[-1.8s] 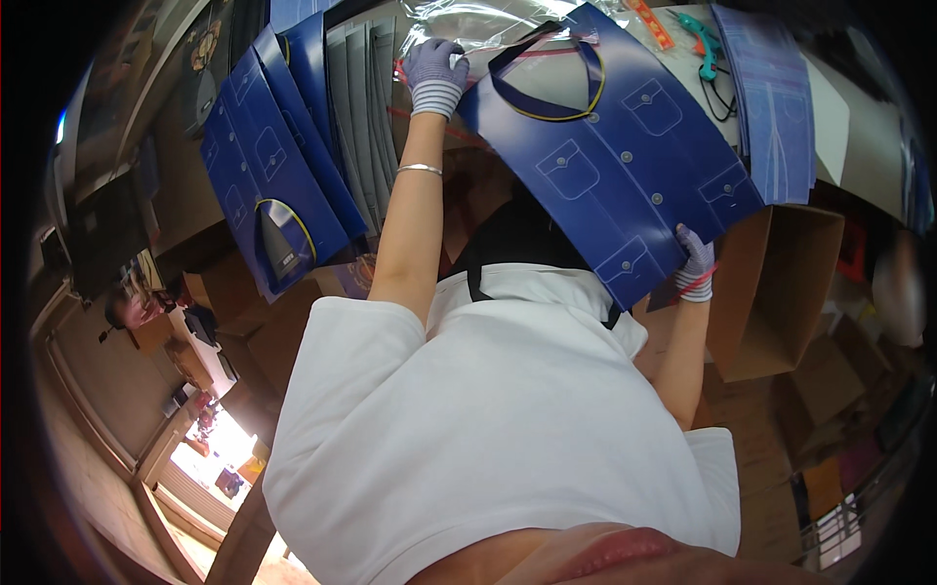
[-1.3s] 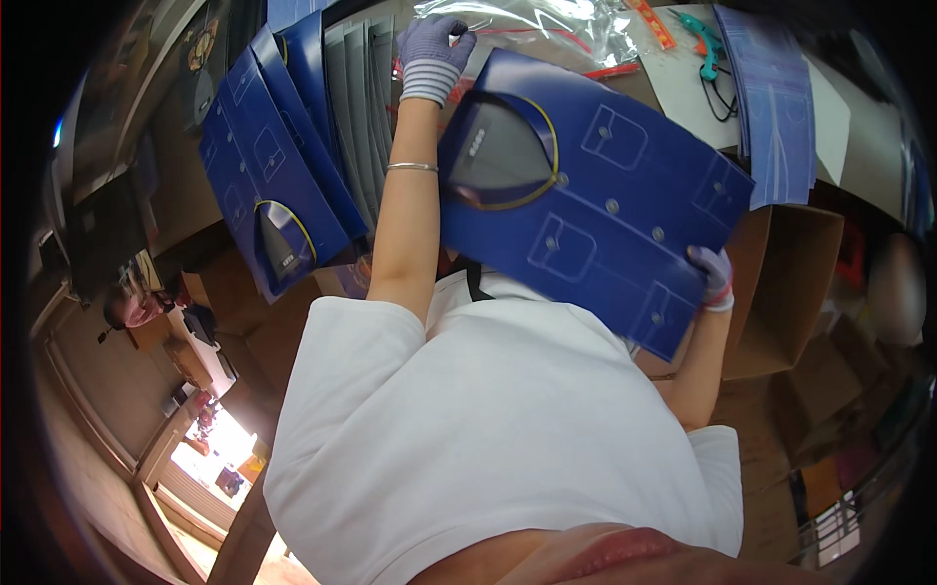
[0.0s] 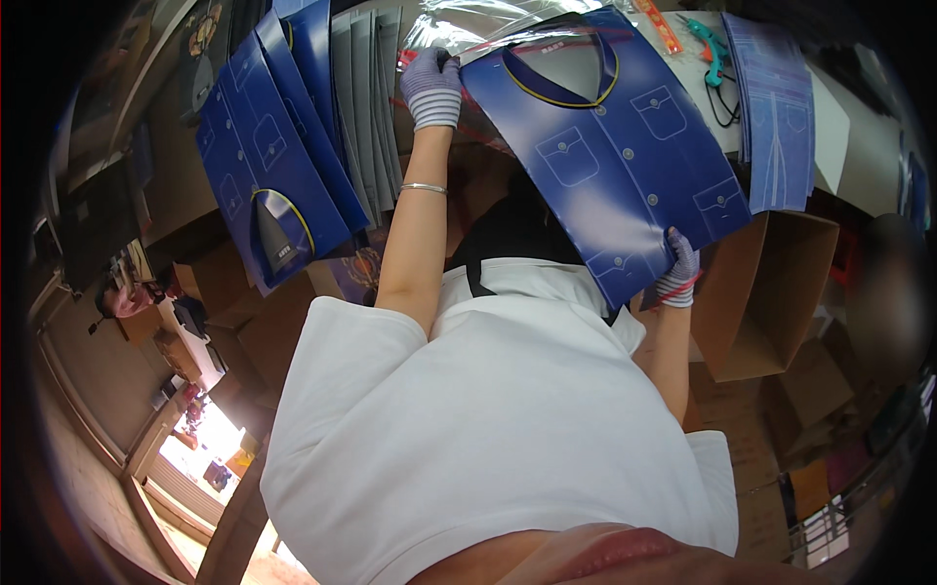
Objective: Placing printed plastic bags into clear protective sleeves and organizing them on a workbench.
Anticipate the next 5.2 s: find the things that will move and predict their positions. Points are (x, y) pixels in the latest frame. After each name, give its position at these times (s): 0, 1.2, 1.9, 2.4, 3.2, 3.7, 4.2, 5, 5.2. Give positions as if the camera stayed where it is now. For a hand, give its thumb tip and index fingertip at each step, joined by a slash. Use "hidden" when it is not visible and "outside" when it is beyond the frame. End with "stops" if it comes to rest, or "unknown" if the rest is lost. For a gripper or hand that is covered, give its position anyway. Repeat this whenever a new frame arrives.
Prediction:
dark blue shirt-print bag: (618, 143) (581, 111) (559, 110) (562, 115) (564, 110) (563, 119) (551, 49) (540, 48) (551, 41)
clear plastic sleeve with orange header: (505, 20) (539, 17) (534, 23) (542, 43) (566, 65) (563, 110) (544, 43) (532, 48) (546, 44)
light blue jeans-print sheet: (776, 111) (776, 111) (776, 111) (776, 111) (776, 111) (776, 111) (776, 111) (780, 160) (770, 193)
red adhesive backing strip: hidden hidden hidden hidden hidden (579, 228) (698, 241) (605, 131) (625, 112)
left hand: (452, 61)/(445, 58) (472, 59)/(472, 56) (467, 67)/(465, 67) (487, 137)/(483, 133) (497, 127)/(496, 129) (515, 245)/(515, 245) (530, 264)/(536, 257) (566, 107)/(567, 103) (586, 78)/(587, 79)
right hand: (673, 231)/(675, 215) (651, 167)/(651, 166) (642, 59)/(640, 56) (655, 94)/(656, 90) (658, 102)/(660, 94) (633, 247)/(630, 239) (628, 152)/(617, 107) (772, 233)/(770, 228) (750, 273)/(752, 265)

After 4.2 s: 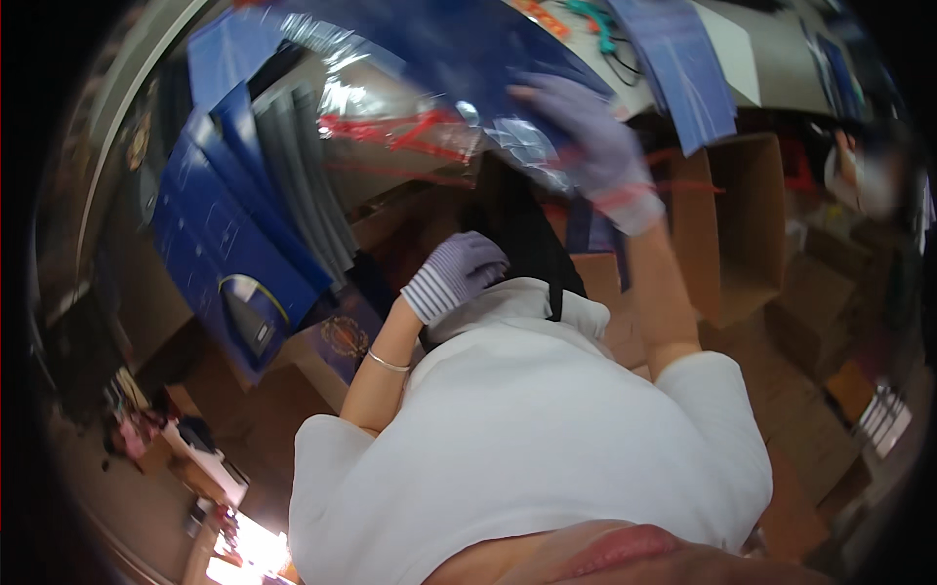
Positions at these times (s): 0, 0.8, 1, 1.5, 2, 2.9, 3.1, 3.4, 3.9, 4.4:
dark blue shirt-print bag: (447, 51) (449, 71) (456, 60) (387, 157) stops
clear plastic sleeve with orange header: (447, 58) (443, 76) (454, 67) (445, 80) (480, 98) (463, 118) (467, 119) (457, 117) (449, 121) (452, 130)
light blue jeans-print sheet: (681, 61) (702, 99) (699, 125) (533, 100) (477, 79) (433, 132) (433, 132) (433, 132) (433, 132) (422, 134)
red adhesive backing strip: (644, 187) (532, 131) (545, 106) (541, 125) (537, 147) (512, 154) (514, 163) (708, 164) hidden hidden
left hand: (498, 272)/(501, 264) (489, 121)/(489, 116) (499, 87)/(500, 88) (532, 93)/(531, 87) (510, 119)/(507, 109) (429, 185)/(438, 184) (435, 189)/(437, 187) (427, 191)/(432, 190) (441, 198)/(442, 196) (445, 198)/(450, 196)
right hand: (552, 132)/(527, 93) (719, 169)/(716, 166) (710, 209)/(710, 202) (571, 160)/(565, 156) (502, 151)/(491, 135) (443, 192)/(443, 182) (499, 186)/(498, 172) (745, 192)/(747, 187) (486, 178)/(473, 175) (496, 127)/(494, 128)

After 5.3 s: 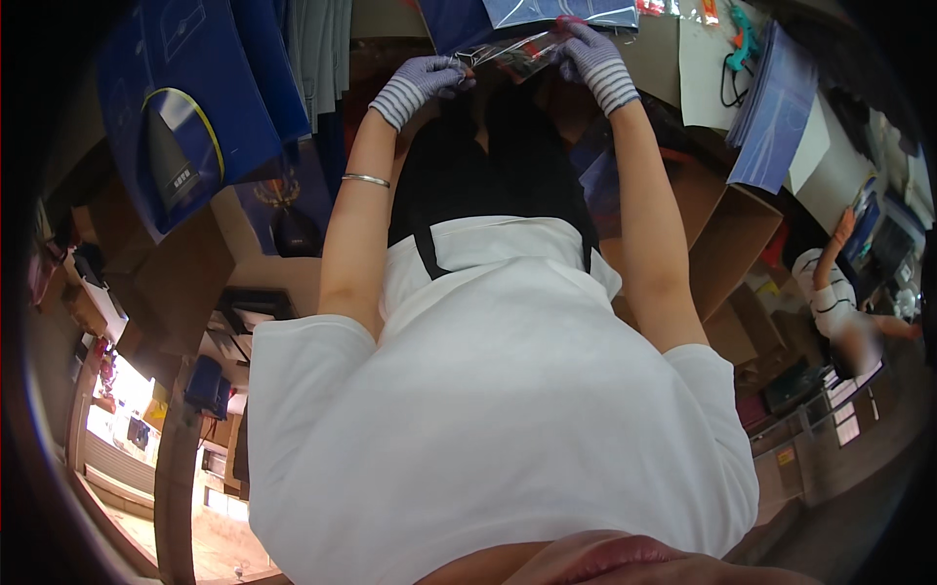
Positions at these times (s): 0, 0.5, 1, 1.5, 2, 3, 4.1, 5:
dark blue shirt-print bag: (490, 9) (528, 8) (533, 3) outside (538, 4) outside (611, 211) (609, 160)
clear plastic sleeve with orange header: (527, 15) (540, 15) (551, 10) (553, 5) (553, 8) outside (618, 216) (612, 166)
light blue jeans-print sheet: (556, 7) (576, 11) (609, 13) (616, 11) (614, 9) (622, 11) (672, 219) (653, 162)
left hand: (465, 73)/(468, 76) (514, 6)/outside (511, 8)/outside outside (519, 7)/(540, 4) (467, 9)/outside (623, 183)/(622, 181) (575, 61)/(572, 43)
right hand: (567, 42)/(558, 26) (582, 74)/(580, 70) (715, 121)/(709, 114) (630, 50)/(620, 58) (645, 76)/(629, 76) (637, 28)/(651, 29) (646, 241)/(646, 238) (650, 190)/(653, 191)

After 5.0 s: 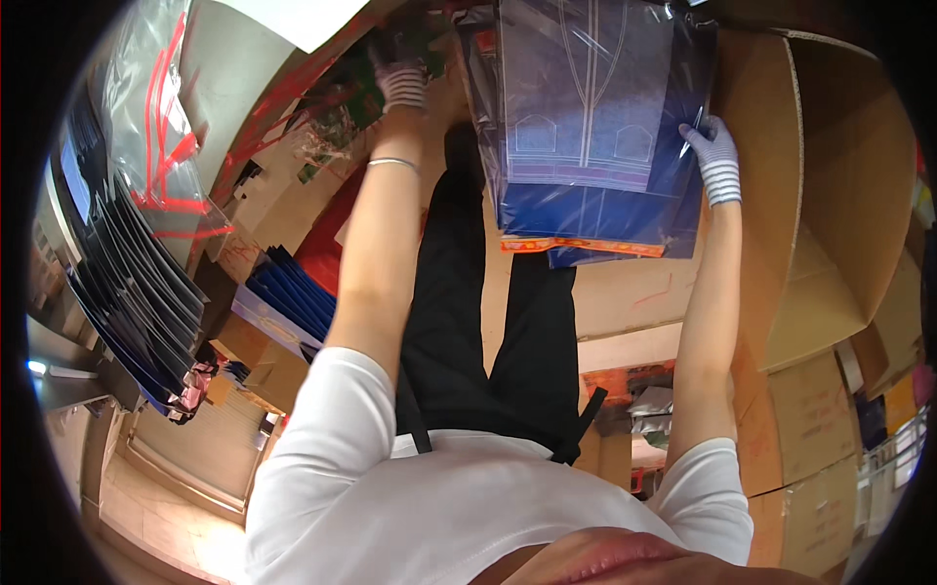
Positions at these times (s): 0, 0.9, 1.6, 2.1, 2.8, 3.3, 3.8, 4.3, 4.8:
dark blue shirt-print bag: (600, 117) (586, 110) (631, 353) (656, 221) (610, 104) (592, 100) (548, 110) (508, 153) (508, 153)
clear plastic sleeve with orange header: (600, 124) (586, 115) (639, 363) (664, 231) (610, 104) (590, 97) (546, 102) (508, 153) (508, 153)
light blue jeans-print sheet: (586, 91) (571, 87) (676, 309) (653, 165) (609, 120) (590, 111) (561, 111) (521, 154) (521, 154)
stack of sleeved blue printed bags: (586, 139) (547, 119) (588, 426) (643, 280) (605, 115) (586, 105) (546, 123) (516, 170) (516, 170)
dark blue shirt-print bag: hidden hidden hidden hidden hidden hidden (125, 405) (96, 461) hidden
left hand: (427, 43)/(407, 30) (459, 138)/(452, 105) (505, 335)/(506, 216) (559, 213)/(566, 174) (537, 86)/(510, 79) (492, 127)/(509, 137) (129, 361)/(116, 369) (117, 496)/(108, 491) unknown
right hand: (680, 126)/(692, 122) (659, 101)/(680, 103) (743, 347)/(740, 311) (743, 278)/(748, 257) (686, 69)/(700, 57) (666, 54)/(673, 45) (609, 159)/(601, 152) (107, 379)/(140, 346) unknown

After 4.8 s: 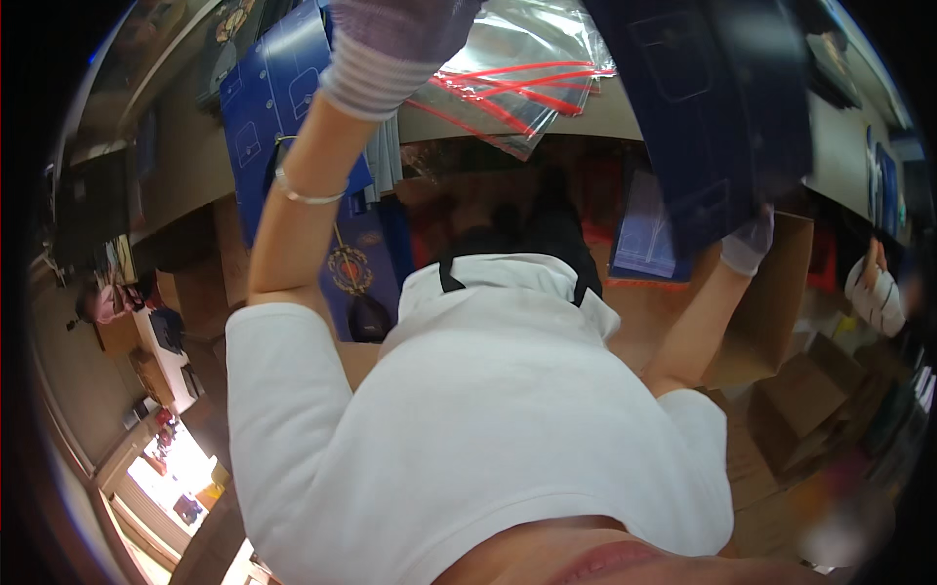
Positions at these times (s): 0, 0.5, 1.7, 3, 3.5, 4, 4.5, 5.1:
dark blue shirt-print bag: (695, 88) (775, 168) (616, 163) (630, 133) (627, 135) (599, 128) (569, 128) (578, 116)
clear plastic sleeve with orange header: (520, 44) (540, 38) (548, 23) (529, 39) (520, 40) (509, 34) (543, 45) (566, 36)
left hand: outside (534, 61)/(533, 58) (530, 41)/(522, 33) (478, 50)/(476, 45) (486, 65)/(476, 54) (467, 54)/(464, 51) (483, 63)/(485, 63) (495, 95)/(484, 94)
right hand: (761, 195)/(757, 171) (757, 267)/(774, 257) (702, 217)/(699, 209) (692, 200)/(692, 189) (687, 200)/(686, 190) (667, 203)/(664, 191) (614, 220)/(613, 226) (647, 82)/(649, 82)

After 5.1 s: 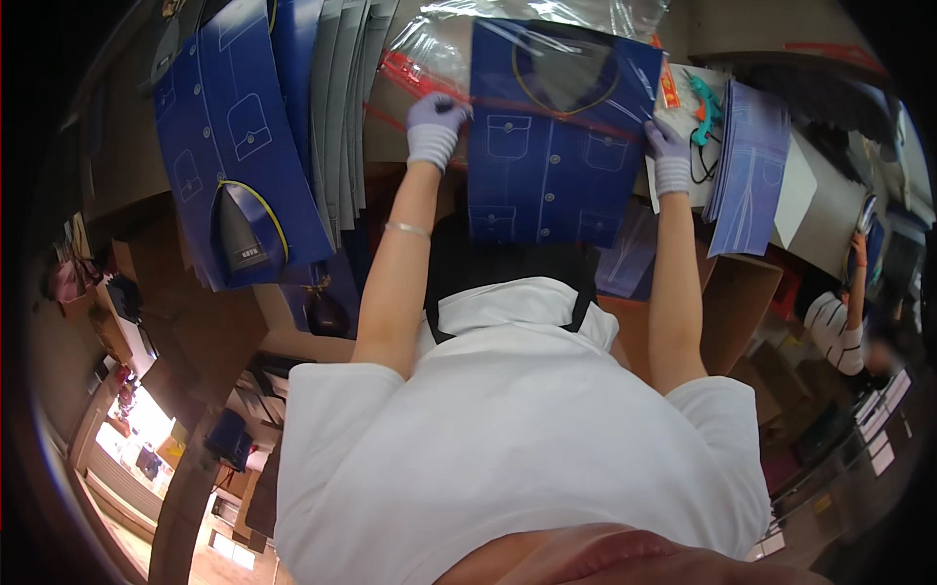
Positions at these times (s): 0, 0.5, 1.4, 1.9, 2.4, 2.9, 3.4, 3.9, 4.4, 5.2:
dark blue shirt-print bag: (558, 137) (554, 135) (640, 188) (558, 43) (548, 31) (563, 127) (563, 127) (563, 127) (563, 127) (541, 88)
clear plastic sleeve with orange header: (564, 44) (566, 62) (640, 188) (557, 55) (548, 40) (580, 58) (574, 137) (565, 138) (548, 133) (544, 90)
light blue jeans-print sheet: (754, 168) (754, 168) (754, 168) (754, 168) (752, 255) (654, 200) (550, 124) (550, 124) (550, 124) (541, 66)
red adhesive backing strip: (556, 120) (559, 107) (623, 321) (579, 128) (571, 119) (572, 152) (573, 187) (571, 196) (724, 301) hidden
left hand: (468, 112)/(454, 108) (486, 64)/(476, 63) (470, 267)/(470, 267) (510, 175)/(514, 168) (548, 88)/(551, 82) (631, 113)/(631, 106) (519, 150)/(518, 151) (485, 182)/(492, 179) (459, 171)/(469, 180) (403, 119)/(434, 108)
right hand: (645, 118)/(646, 114) (656, 119)/(654, 116) (699, 309)/(699, 289) (692, 232)/(680, 234) (728, 314)/(725, 308) (630, 262)/(622, 262) (574, 188)/(569, 183) (497, 191)/(499, 180) (730, 310)/(731, 313) (637, 85)/(637, 83)

